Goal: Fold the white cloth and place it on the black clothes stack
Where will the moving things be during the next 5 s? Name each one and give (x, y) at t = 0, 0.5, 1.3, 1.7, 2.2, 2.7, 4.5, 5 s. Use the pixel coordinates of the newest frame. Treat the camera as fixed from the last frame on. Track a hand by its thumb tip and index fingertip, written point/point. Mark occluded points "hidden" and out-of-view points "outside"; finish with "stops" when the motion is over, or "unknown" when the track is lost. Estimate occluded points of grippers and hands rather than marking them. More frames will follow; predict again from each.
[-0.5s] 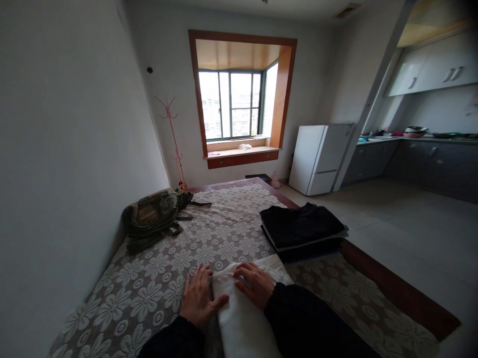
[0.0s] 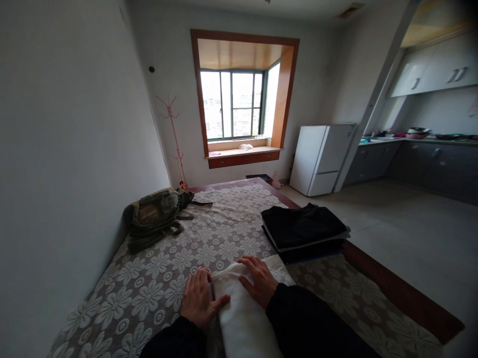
white cloth: (248, 304) (249, 303) (249, 304) (249, 304) (249, 304) (249, 306) (266, 313) (325, 342)
left hand: (229, 294)/(213, 284) (227, 296)/(218, 294) (224, 295)/(230, 295) (223, 296)/(223, 295) (220, 286)/(218, 282) (222, 284)/(218, 270) (240, 314)/(234, 267) (305, 327)/(272, 249)
right hand: (242, 278)/(237, 264) (244, 283)/(236, 261) (250, 286)/(239, 257) (250, 285)/(241, 256) (251, 285)/(241, 267) (254, 284)/(245, 273) outside unknown

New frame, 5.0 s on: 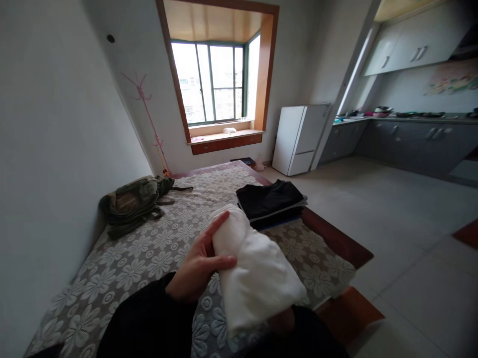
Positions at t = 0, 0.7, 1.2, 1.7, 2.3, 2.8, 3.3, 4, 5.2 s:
white cloth: (254, 271) (289, 186) (267, 191) stops
left hand: (238, 262)/(228, 215) (261, 191)/(252, 173) (252, 201)/(244, 190) (255, 202)/(240, 191) (252, 205)/(245, 196) unknown

